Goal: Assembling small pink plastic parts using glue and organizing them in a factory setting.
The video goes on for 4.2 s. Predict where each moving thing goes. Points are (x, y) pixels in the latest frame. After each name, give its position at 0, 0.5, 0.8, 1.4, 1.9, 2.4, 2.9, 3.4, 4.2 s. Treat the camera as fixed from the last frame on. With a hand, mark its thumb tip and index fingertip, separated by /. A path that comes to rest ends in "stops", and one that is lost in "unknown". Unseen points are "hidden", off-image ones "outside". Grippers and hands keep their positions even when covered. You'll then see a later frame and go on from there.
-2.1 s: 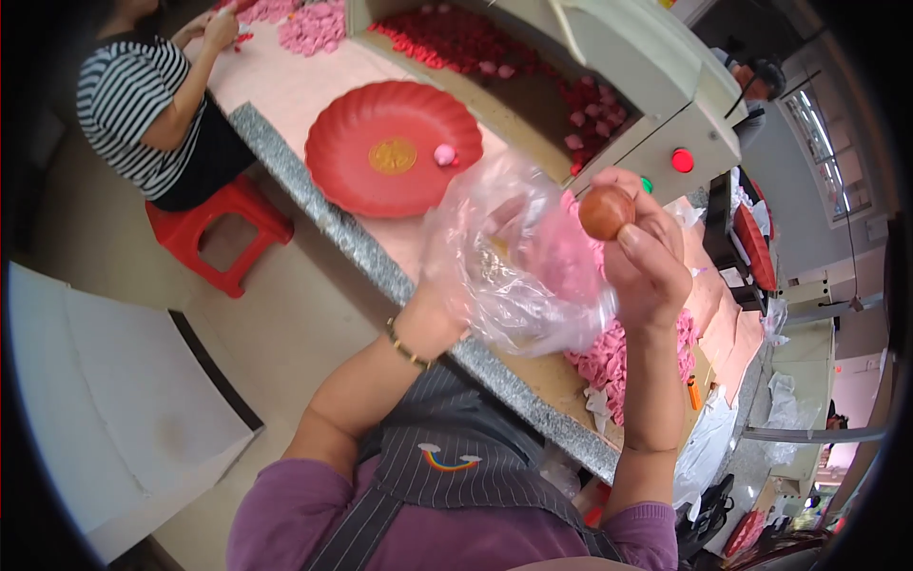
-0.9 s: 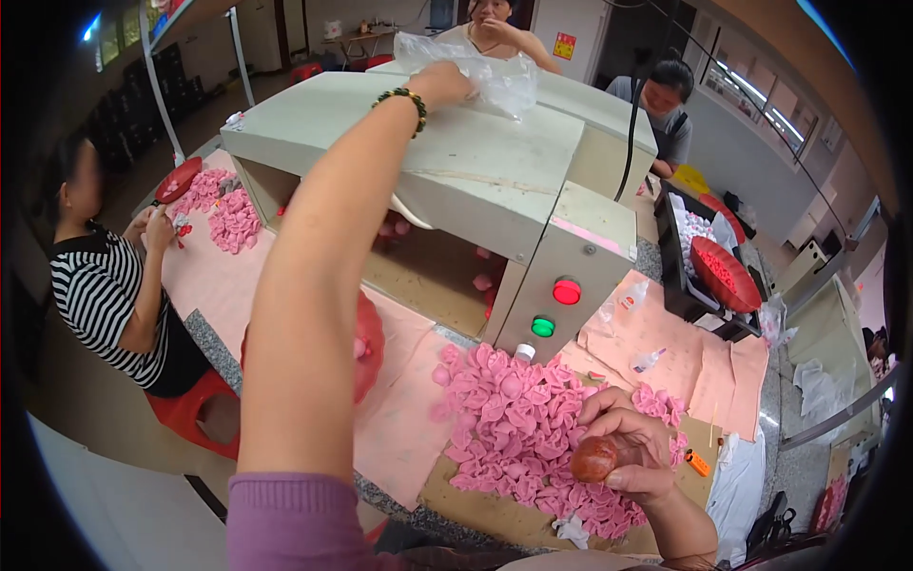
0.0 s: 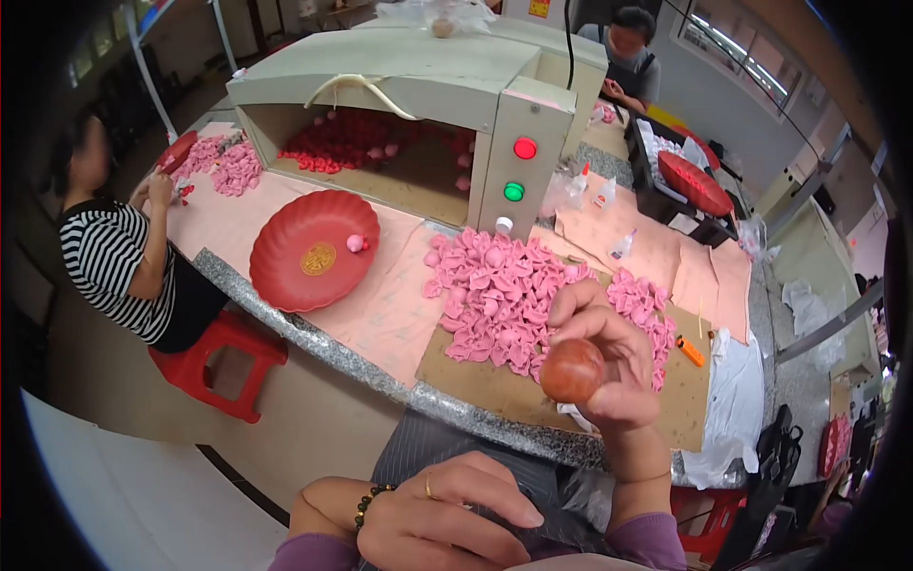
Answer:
reddish plum: (572, 371) (592, 455) hidden hidden hidden hidden hidden hidden hidden
left hand: outside (567, 532)/(560, 516) (631, 473)/(617, 452) (616, 474)/(608, 448) (561, 474)/(559, 476) (587, 510)/(572, 502) (573, 455)/(587, 515) (627, 465)/(615, 499) (637, 460)/(622, 489)
right hand: (603, 413)/(554, 342) (605, 491)/(581, 424) (625, 497)/(560, 468) (618, 443)/(559, 496) (571, 484)/(547, 447) (620, 505)/(638, 489) (634, 456)/(641, 460) (648, 431)/(665, 430) (673, 421)/(682, 424)

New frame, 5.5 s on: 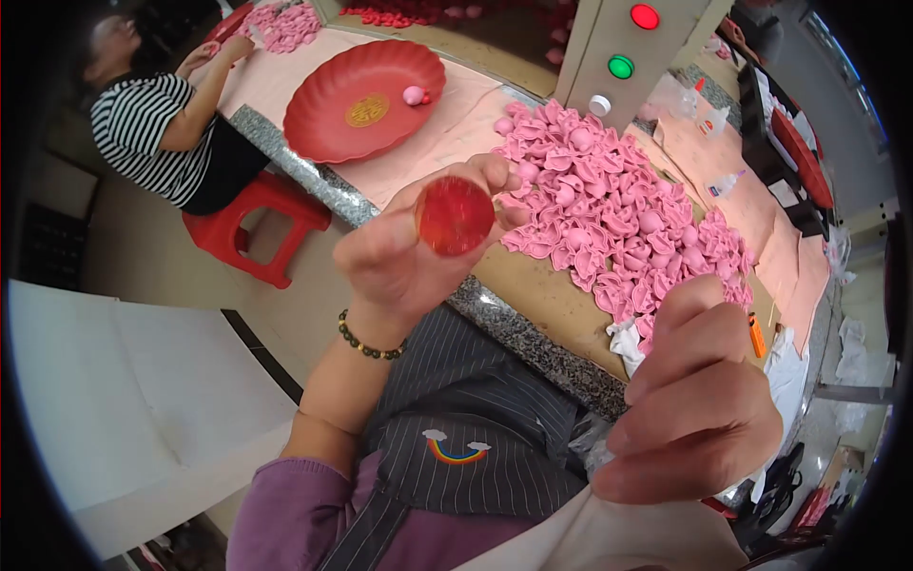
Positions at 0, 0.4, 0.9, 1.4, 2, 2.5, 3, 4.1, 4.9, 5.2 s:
reddish plum: (455, 216) (457, 187) (436, 192) (396, 63) hidden hidden (249, 96) (383, 310) (488, 343) (489, 348)
left hand: (398, 251)/(496, 202) (401, 201)/(486, 163) (387, 210)/(468, 165) (318, 90)/(441, 25) outside unknown
right hand: (599, 475)/(608, 483) (575, 463)/(586, 476) (586, 489)/(580, 489) (534, 410)/(531, 388) (459, 385)/(446, 377) (446, 374)/(421, 373) (445, 373)/(423, 372) (593, 388)/(592, 364) (640, 512)/(644, 500) (626, 501)/(633, 496)

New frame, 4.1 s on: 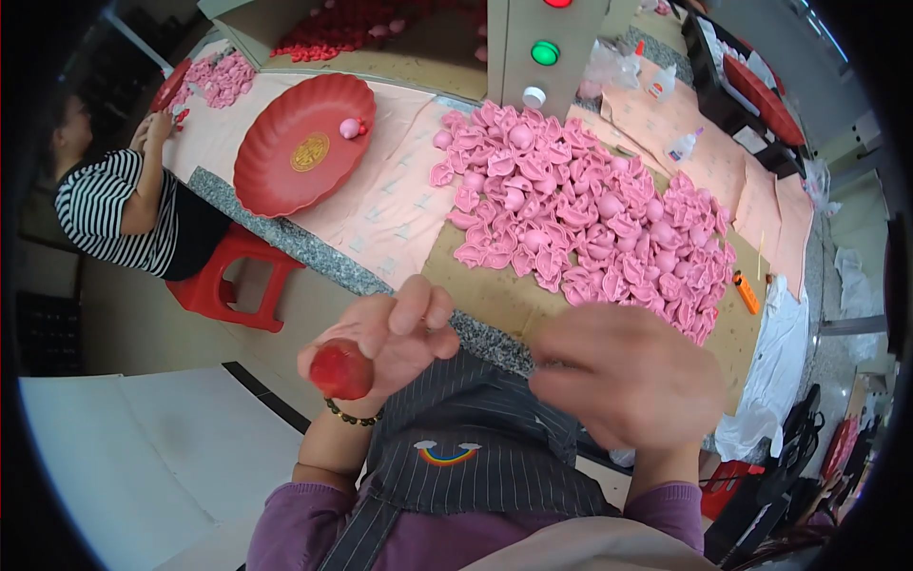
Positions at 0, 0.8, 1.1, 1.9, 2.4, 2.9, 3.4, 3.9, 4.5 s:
reddish plum: (341, 370) (450, 378) (454, 382) (464, 386) (486, 398) (495, 404) (486, 414) (482, 431) (507, 417)
left hand: (310, 377)/(364, 370) (413, 376)/(475, 371) (425, 380)/(478, 381) (441, 384)/(487, 388) (444, 396)/(509, 397) (455, 403)/(520, 402) (442, 413)/(514, 412) (449, 428)/(513, 418) (470, 411)/(525, 416)
right hand: (563, 406)/(557, 384) (615, 532)/(617, 522) (598, 523)/(606, 517) (584, 497)/(625, 493) (570, 494)/(602, 484) (584, 485)/(610, 483) (440, 529)/(438, 556) (503, 556)/(482, 567) (623, 562)/(624, 548)

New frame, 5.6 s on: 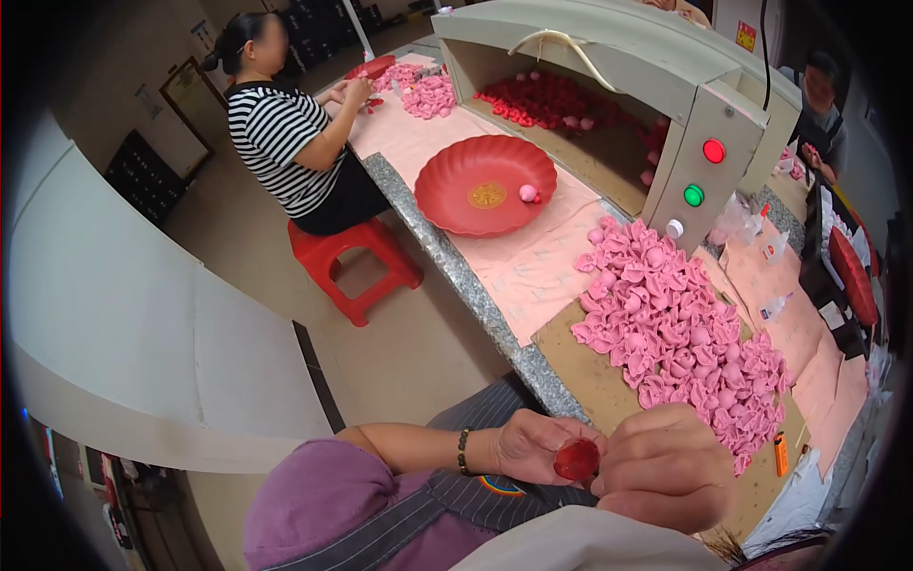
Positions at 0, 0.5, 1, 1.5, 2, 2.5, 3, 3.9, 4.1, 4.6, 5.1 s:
reddish plum: (576, 461) (558, 509) (560, 519) (576, 510) (573, 528) hidden hidden hidden hidden hidden hidden
left hand: (562, 434)/(605, 454) (533, 484)/(592, 517) (535, 505)/(588, 533) (521, 499)/(604, 524) (537, 530)/(601, 548) (532, 499)/(598, 507) (489, 420)/(482, 403) (606, 416)/(628, 413) (629, 308)/(636, 303) (590, 244)/(581, 218) (594, 245)/(583, 222)
right hand: (590, 517)/(599, 498) (602, 499)/(615, 496) (647, 495)/(664, 505) (668, 465)/(678, 459) (665, 490)/(674, 484) (660, 470)/(673, 488) (672, 487)/(683, 481) (662, 492)/(669, 497) (693, 476)/(685, 501) (695, 527)/(719, 503) (682, 524)/(710, 495)

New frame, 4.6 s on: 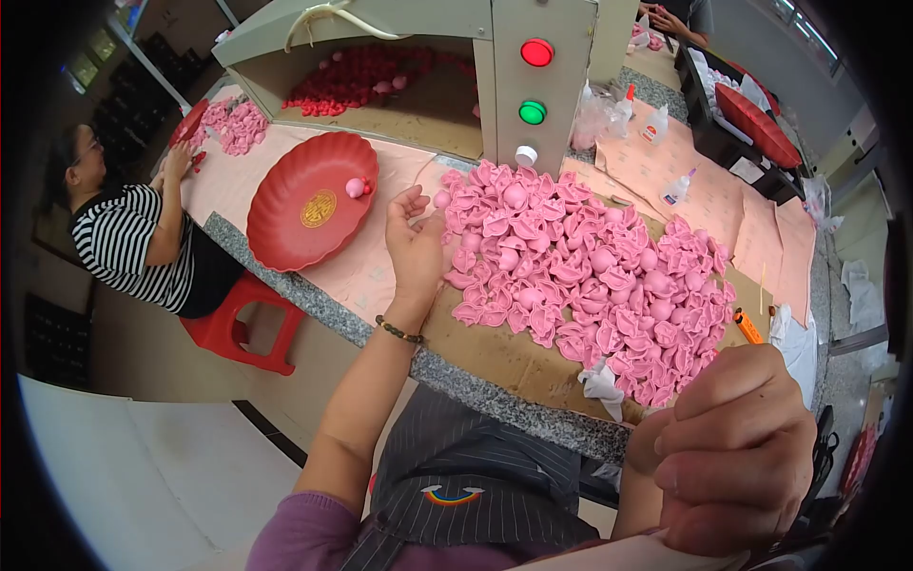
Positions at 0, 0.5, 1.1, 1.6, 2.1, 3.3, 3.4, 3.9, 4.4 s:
left hand: (439, 212)/(418, 188) (443, 211)/(422, 191) (423, 199)/(442, 214) (441, 213)/(430, 195) (442, 212)/(432, 195) (437, 211)/(432, 192) (432, 213)/(431, 194) (427, 198)/(441, 197) (446, 333)/(478, 318)
right hand: (648, 557)/(662, 549) (624, 568)/(640, 557) (630, 507)/(646, 514) (580, 498)/(591, 512) (588, 502)/(593, 513) (565, 508)/(582, 513) (568, 503)/(583, 511) (537, 501)/(544, 499) (399, 392)/(382, 334)

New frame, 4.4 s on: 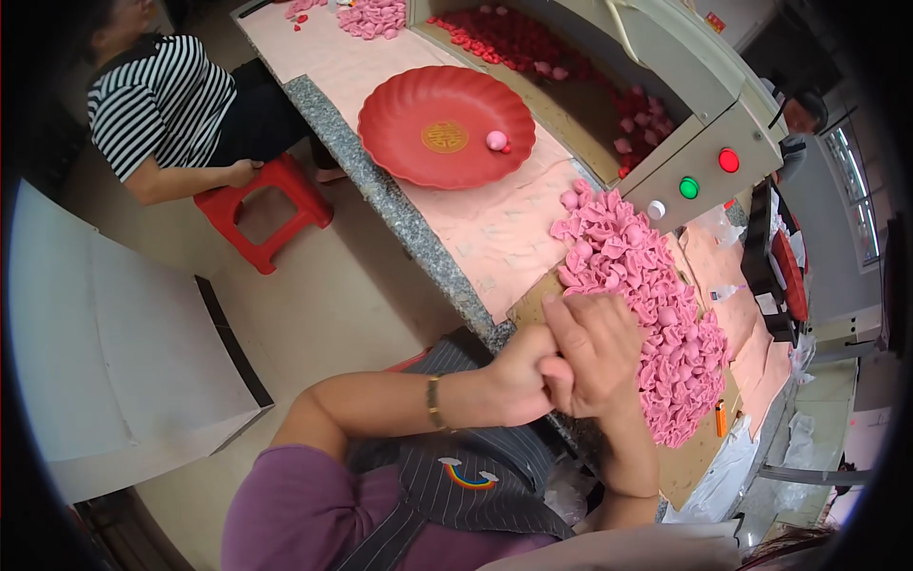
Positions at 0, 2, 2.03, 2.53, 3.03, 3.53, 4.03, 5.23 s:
bunch of red and pink plastic parts: (638, 126) (627, 159) (628, 161) (622, 148) (622, 148) (622, 164) (629, 130) (590, 91)
left hand: (568, 319)/(599, 319) (655, 140)/(668, 121) (656, 138)/(667, 119) (628, 116)/(631, 104) (633, 115)/(631, 107) (656, 134)/(658, 134) (628, 171)/(651, 149) (596, 77)/(588, 74)
right hand: (533, 357)/(545, 299) (504, 378)/(493, 348) (506, 376)/(496, 347) (507, 385)/(491, 353) (505, 387)/(490, 360) (509, 375)/(498, 345) (503, 386)/(492, 358) (502, 381)/(492, 360)

